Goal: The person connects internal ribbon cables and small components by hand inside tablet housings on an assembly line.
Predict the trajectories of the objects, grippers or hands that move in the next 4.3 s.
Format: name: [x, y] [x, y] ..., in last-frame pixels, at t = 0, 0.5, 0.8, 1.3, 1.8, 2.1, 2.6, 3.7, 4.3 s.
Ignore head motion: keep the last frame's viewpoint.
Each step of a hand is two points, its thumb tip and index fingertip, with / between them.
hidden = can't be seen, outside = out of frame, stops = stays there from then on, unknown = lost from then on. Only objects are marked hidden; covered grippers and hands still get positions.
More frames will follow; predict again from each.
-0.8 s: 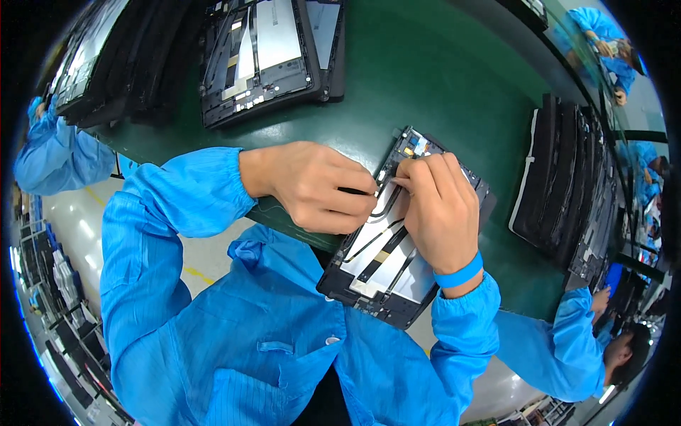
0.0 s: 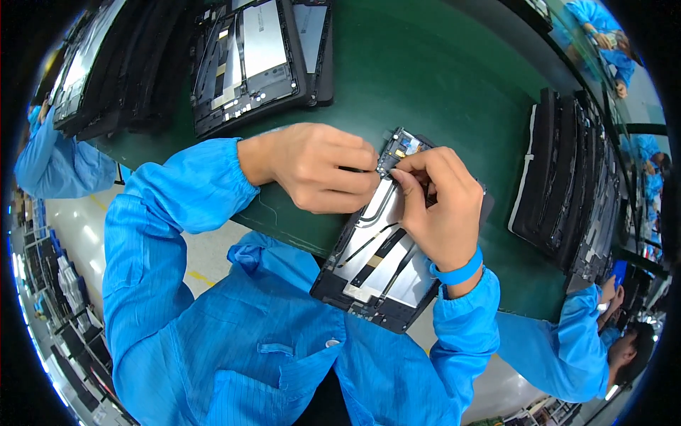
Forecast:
open black tablet housing with silver panel: [396, 234] [393, 230] [404, 237] [459, 96] [466, 0] stops
open black tablet housing with silver panel: [249, 58] [249, 58] [249, 58] [249, 58] [249, 58] [259, 55] [401, 185] [383, 232] [382, 231]
left hand: [349, 200]/[361, 185] [347, 181]/[377, 171] [352, 237]/[378, 207] [405, 165]/[442, 132] [349, 34]/outside [235, 92]/[198, 71] [353, 258]/[344, 183] [360, 180]/[356, 162] [364, 182]/[359, 166]
right hand: [403, 176]/[408, 172] [402, 167]/[418, 170] [406, 172]/[416, 166] [511, 135]/[534, 114] [414, 120]/[420, 98] [273, 73]/[304, 59] [416, 243]/[443, 244] [434, 171]/[443, 162] [438, 193]/[448, 191]

